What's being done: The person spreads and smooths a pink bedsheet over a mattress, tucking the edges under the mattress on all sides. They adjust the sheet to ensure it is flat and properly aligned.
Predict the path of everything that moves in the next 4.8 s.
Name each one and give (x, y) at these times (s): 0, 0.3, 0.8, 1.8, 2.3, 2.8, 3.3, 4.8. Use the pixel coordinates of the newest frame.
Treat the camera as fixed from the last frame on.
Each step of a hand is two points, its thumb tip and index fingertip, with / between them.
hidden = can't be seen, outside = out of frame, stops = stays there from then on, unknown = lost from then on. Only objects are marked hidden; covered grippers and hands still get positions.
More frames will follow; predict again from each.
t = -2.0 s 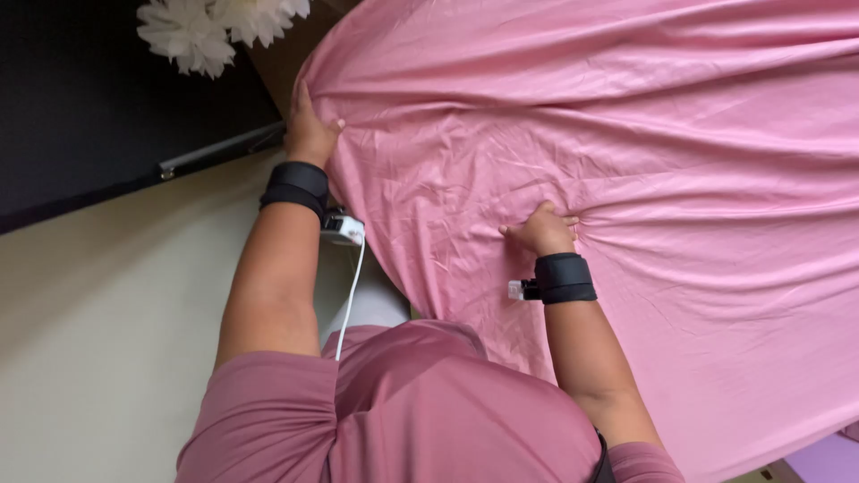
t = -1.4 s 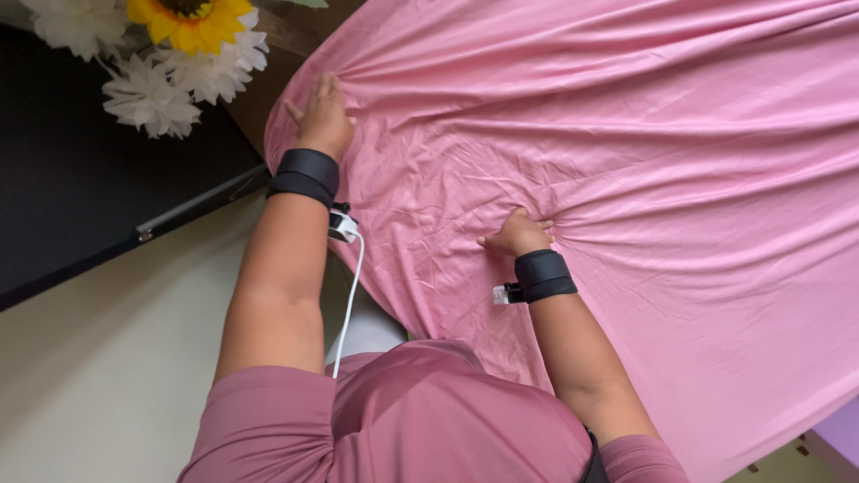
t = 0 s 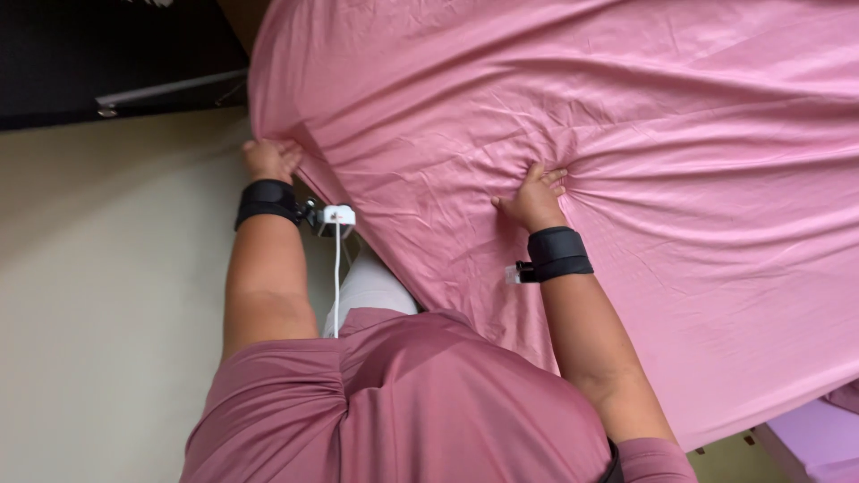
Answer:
pink bedsheet: (631, 154) (622, 171) (653, 196) (662, 263) (650, 204) (644, 183) (601, 159) (593, 175)
left hand: (267, 141)/(267, 137) (280, 113)/(277, 116) (318, 196)/(296, 178) (408, 297)/(399, 273) (338, 253)/(341, 238) (348, 233)/(343, 222) (293, 240)/(287, 229) (318, 230)/(332, 224)
right hand: (491, 202)/(546, 161) (481, 204)/(529, 160) (514, 300)/(543, 249) (516, 337)/(573, 279) (511, 333)/(570, 277) (481, 309)/(498, 269) (422, 298)/(421, 243) (419, 293)/(422, 238)

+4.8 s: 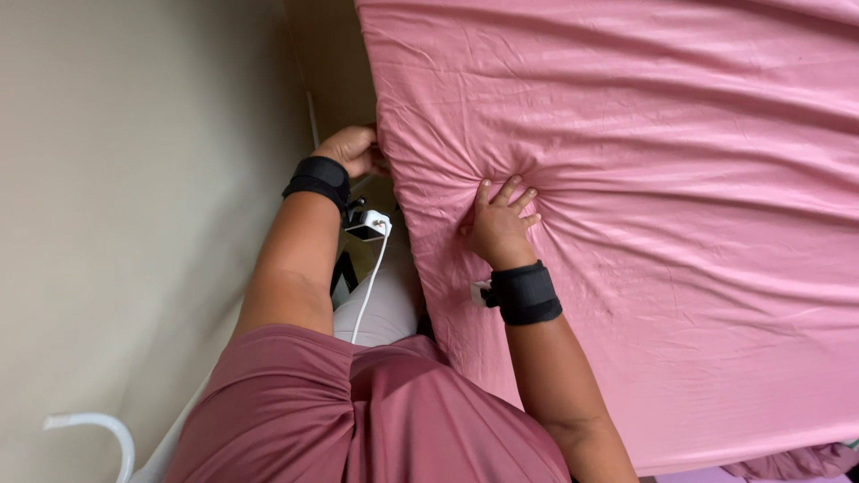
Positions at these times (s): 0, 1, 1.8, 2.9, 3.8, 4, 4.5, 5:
pink bedsheet: (658, 201) (703, 209) stops
left hand: (393, 129)/(405, 132) (537, 252)/(553, 232) (556, 361)/(567, 294) (583, 391)/(579, 328) (562, 437)/(550, 403) (589, 450)/(568, 414) (642, 477)/(612, 432) (677, 455)/(654, 426)
right hand: (463, 229)/(489, 179) (587, 358)/(636, 344) (599, 431)/(657, 411) (596, 422)/(652, 400) (615, 439)/(636, 398) (667, 479)/(680, 443) outside outside

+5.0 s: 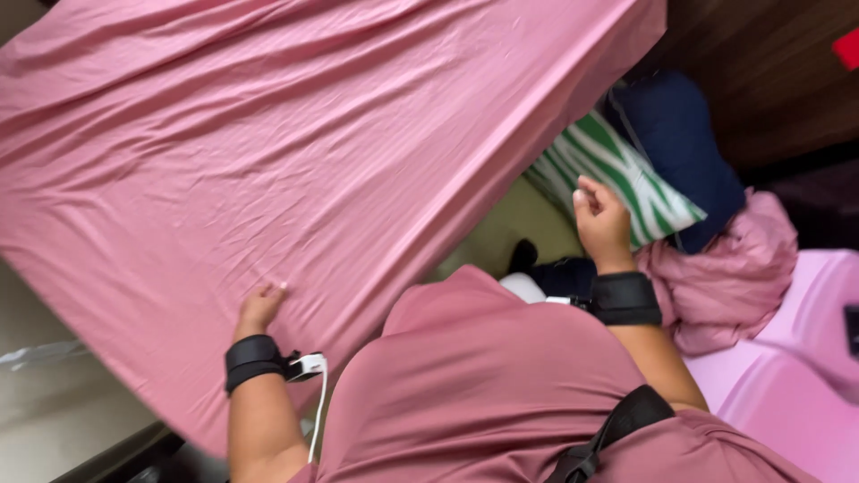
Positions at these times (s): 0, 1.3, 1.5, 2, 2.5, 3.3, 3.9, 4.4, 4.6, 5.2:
pink bedsheet: (268, 148) (268, 148) (268, 148) (268, 148) (268, 148) outside outside outside outside (391, 74)
left hand: (288, 284)/(273, 282) (504, 53)/(492, 64) (523, 4)/(506, 13) (515, 6)/(502, 18) outside outside outside outside outside outside
right hand: (576, 191)/(581, 175) outside outside outside outside outside outside outside outside outside

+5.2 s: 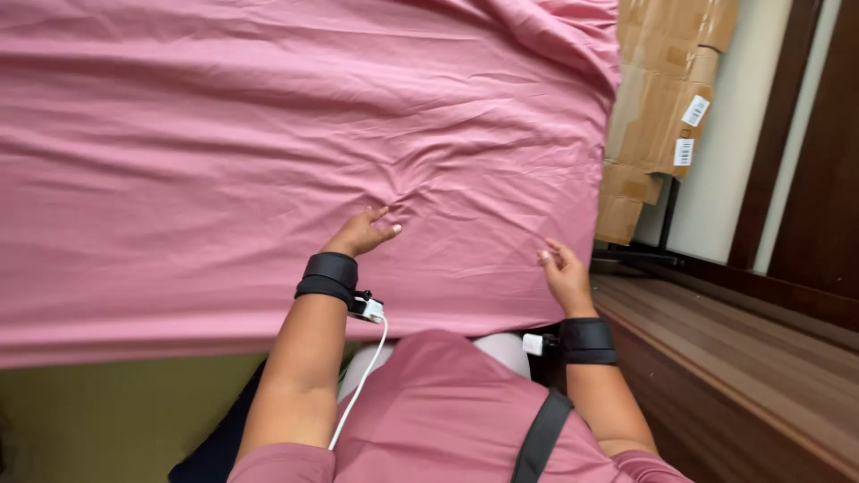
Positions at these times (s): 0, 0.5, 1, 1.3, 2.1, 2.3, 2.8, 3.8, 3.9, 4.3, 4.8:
pink bedsheet: (282, 148) (282, 148) (282, 148) (282, 148) (336, 162) (331, 155) (294, 142) (258, 83) stops
left hand: (400, 234)/(389, 211) (278, 270)/(271, 245) (295, 283)/(291, 265) (324, 295)/(317, 281) (423, 296)/(413, 283) (422, 301)/(411, 287) (414, 301)/(401, 287) (285, 285)/(284, 266) (286, 285)/(285, 265) (291, 275)/(295, 256) (252, 259)/(256, 244)
right hand: (541, 257)/(545, 243) (495, 290)/(507, 272) (499, 307)/(511, 292) (558, 291)/(566, 279) (583, 277)/(584, 276) (581, 281)/(584, 278) (578, 282)/(577, 282) (554, 414)/(569, 397) (559, 453)/(574, 437) outside (628, 387)/(633, 373)

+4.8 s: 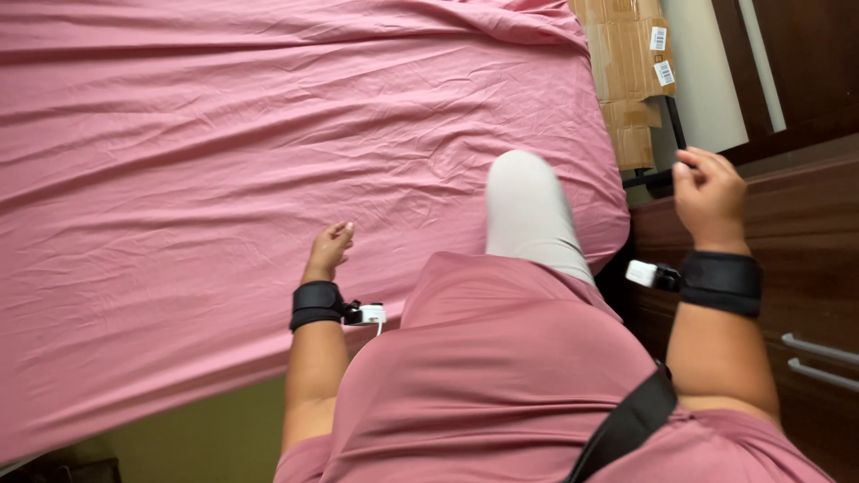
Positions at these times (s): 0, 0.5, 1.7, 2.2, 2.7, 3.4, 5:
pink bedsheet: (262, 174) (262, 174) (262, 174) (262, 174) (262, 174) (360, 2) outside
left hand: (353, 223)/(349, 221) (400, 88)/(378, 79) outside (471, 6)/outside outside outside outside
right hand: (682, 164)/(681, 153) (580, 16)/outside (523, 3)/outside (520, 4)/outside outside outside outside

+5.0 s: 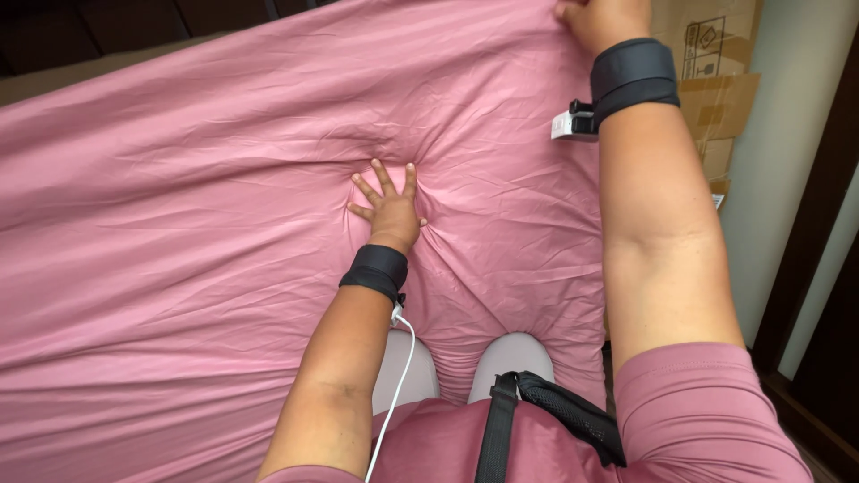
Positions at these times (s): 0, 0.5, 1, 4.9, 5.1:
pink bedsheet: (282, 228) (287, 234) (282, 222) (322, 255) (207, 286)
left hand: (425, 221)/(412, 164) (428, 221)/(413, 162) (427, 216)/(414, 158) (335, 41)/(314, 34) (360, 131)/(318, 68)
right hand: (560, 13)/(570, 2) (555, 51)/(563, 36) outside (485, 173)/(567, 135) (486, 177)/(567, 139)

